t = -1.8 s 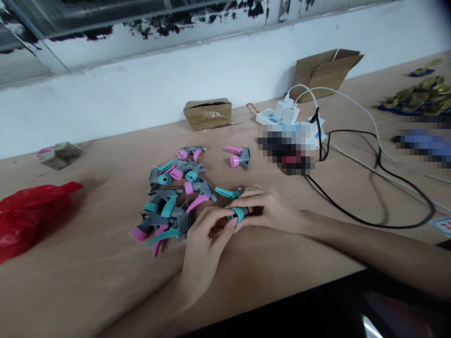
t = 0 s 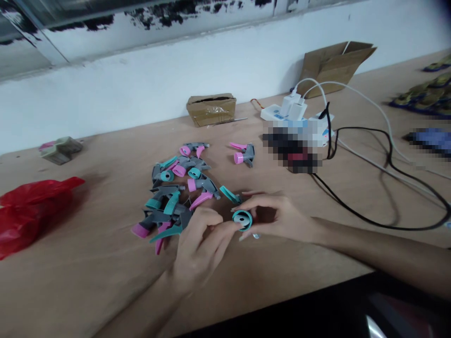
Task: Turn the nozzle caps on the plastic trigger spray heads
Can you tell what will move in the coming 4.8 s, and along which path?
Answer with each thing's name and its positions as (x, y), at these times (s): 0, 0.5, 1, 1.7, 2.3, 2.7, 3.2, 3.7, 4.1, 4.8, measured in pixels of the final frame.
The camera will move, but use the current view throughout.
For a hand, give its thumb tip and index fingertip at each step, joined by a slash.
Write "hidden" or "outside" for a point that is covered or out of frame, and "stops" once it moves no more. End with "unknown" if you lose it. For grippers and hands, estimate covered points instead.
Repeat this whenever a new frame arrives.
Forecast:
grey and teal trigger spray head: (242, 211) (245, 210) (245, 211) (244, 211) (246, 212) (249, 215) (245, 207) (209, 170) (217, 168) (217, 168)
grey and pink trigger spray head: (245, 154) (245, 154) (245, 154) (245, 154) (245, 154) (245, 154) (245, 154) (245, 154) (244, 158) (249, 213)
left hand: (228, 226)/(240, 227) (238, 230)/(243, 231) (236, 228)/(240, 228) (235, 227)/(239, 224) (237, 226)/(241, 223) (238, 229)/(239, 229) (230, 219)/(232, 223) (220, 222)/(230, 230) (226, 222)/(237, 231) (243, 225)/(240, 213)
right hand: (246, 242)/(237, 216) (245, 236)/(239, 214) (245, 237)/(239, 216) (243, 237)/(238, 216) (243, 237)/(239, 217) (242, 237)/(242, 222) (239, 230)/(238, 208) (207, 186)/(204, 165) (235, 168)/(233, 146) (247, 229)/(241, 210)

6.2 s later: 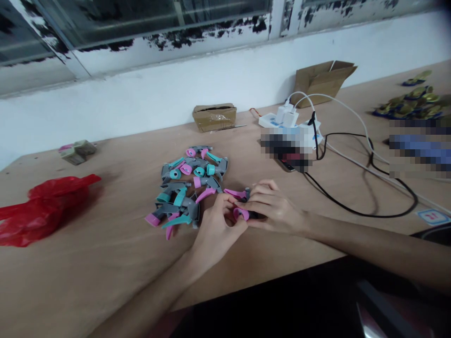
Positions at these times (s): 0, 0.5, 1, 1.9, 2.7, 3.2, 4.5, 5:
grey and pink trigger spray head: (245, 207) (249, 207) (250, 205) (250, 200) (248, 203) (249, 205) (241, 165) (249, 156)
grey and pink trigger spray head: (163, 215) (163, 215) (163, 215) (163, 215) (163, 215) (163, 215) hidden (198, 202)
grey and teal trigger spray head: (187, 213) (187, 213) (187, 213) (187, 213) (187, 213) (187, 213) hidden (218, 209)
pile of pink and teal spray heads: (190, 178) (190, 178) (190, 178) (190, 178) (190, 178) (190, 178) (194, 179) (211, 174)
left hand: (242, 217)/(240, 206) (237, 213)/(237, 213) (228, 209)/(232, 210) (236, 208)/(237, 207) (239, 211)/(242, 209) (240, 214)/(242, 214) unknown
right hand: (245, 220)/(239, 210) (244, 214)/(243, 207) (242, 215)/(245, 205) (243, 214)/(241, 199) (242, 217)/(241, 202) (244, 215)/(244, 208) (221, 160)/(220, 148) (237, 181)/(233, 154)

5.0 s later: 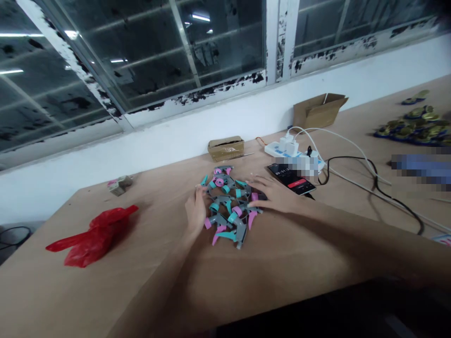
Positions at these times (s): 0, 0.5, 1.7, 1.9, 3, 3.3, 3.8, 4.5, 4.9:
grey and pink trigger spray head: (258, 190) (266, 184) (266, 184) hidden hidden hidden hidden hidden hidden
grey and pink trigger spray head: (218, 225) (214, 220) (215, 223) (223, 224) (269, 229) (270, 234) (270, 234) (267, 228) (269, 223)
grey and teal trigger spray head: (235, 232) (236, 225) (243, 211) (247, 208) stops
pile of pink and teal spray heads: (228, 198) (237, 195) (234, 190) stops
left hand: (199, 188)/(207, 188) (233, 170)/(232, 167) (219, 234)/(215, 243) unknown
right hand: (251, 207)/(246, 182) (237, 245)/(229, 209) (246, 236)/(241, 216) (250, 259)/(238, 237) (266, 237)/(257, 230) (263, 246)/(257, 234) (265, 236)/(258, 231) (261, 229)/(255, 222) (257, 230)/(255, 216)

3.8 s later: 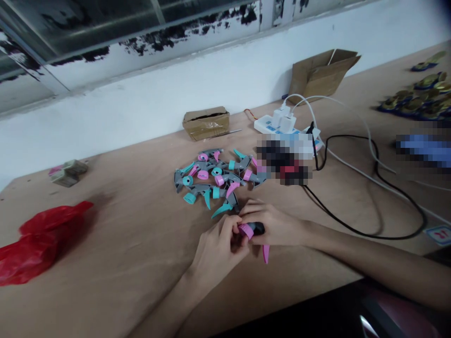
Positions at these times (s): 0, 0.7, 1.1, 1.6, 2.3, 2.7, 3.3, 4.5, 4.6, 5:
left hand: (239, 237)/(241, 227) (238, 232)/(240, 230) (225, 220)/(228, 225) (237, 229)/(234, 238) (241, 234)/(241, 229) (240, 235)/(241, 231) (241, 234)/(243, 232) (244, 235)/(244, 239) (244, 235)/(245, 238) (250, 238)/(239, 227)
right hand: (249, 237)/(241, 232) (245, 229)/(238, 222) (240, 236)/(238, 216) (242, 246)/(232, 217) (242, 244)/(236, 223) (242, 242)/(236, 224) (242, 240)/(238, 224) (243, 241)/(241, 228) stops

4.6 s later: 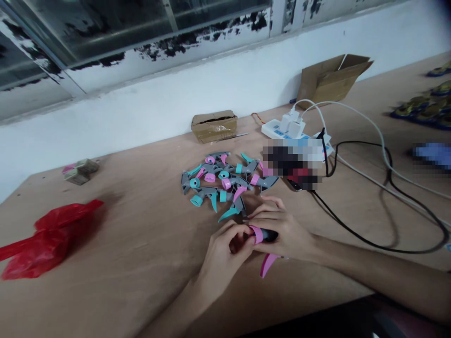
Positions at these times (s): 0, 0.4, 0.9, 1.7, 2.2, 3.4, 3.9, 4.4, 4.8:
grey and pink trigger spray head: (265, 239) (260, 241) (214, 243) (186, 224) stops
grey and teal trigger spray head: (235, 208) (235, 208) (236, 210) (236, 209) (268, 251) (261, 235) (256, 241) (257, 241) (254, 245)
left hand: (252, 240)/(252, 243) (258, 243)/(247, 232) (199, 240)/(201, 232) (174, 238)/(165, 223) (235, 263)/(240, 256) (248, 239)/(244, 232) (249, 243)/(244, 228) (249, 240)/(249, 231) (246, 243)/(247, 235)
right hand: (251, 245)/(248, 232) (250, 245)/(250, 235) (253, 235)/(248, 206) (239, 232)/(230, 210) (278, 270)/(265, 238) (257, 245)/(246, 230) (254, 250)/(241, 229) (252, 252)/(241, 233) (247, 254)/(241, 238)

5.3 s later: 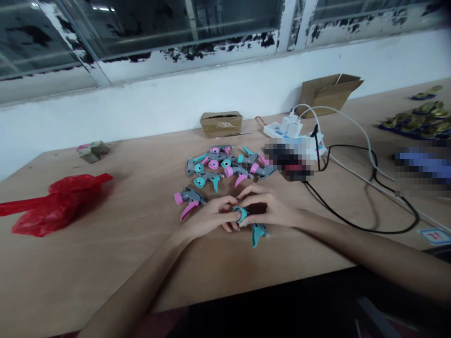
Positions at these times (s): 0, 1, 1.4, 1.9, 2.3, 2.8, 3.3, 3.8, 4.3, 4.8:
grey and teal trigger spray head: (250, 221) (249, 205) (250, 202) (250, 202) (250, 203) (251, 205) (252, 209) (250, 207) stops
left hand: (242, 215)/(244, 211) (237, 203)/(236, 200) (240, 208)/(245, 197) (237, 201)/(240, 197) (238, 202)/(240, 200) (241, 205)/(241, 202) (241, 205)/(238, 206) (236, 201)/(238, 206) (227, 200)/(230, 200) (239, 207)/(241, 208)
right hand: (244, 226)/(238, 212) (246, 209)/(239, 193) (247, 205)/(242, 188) (246, 206)/(241, 189) (246, 209)/(239, 191) (247, 210)/(239, 193) (248, 211)/(239, 197) (246, 211)/(238, 196) (245, 212)/(242, 195) (247, 208)/(243, 194)

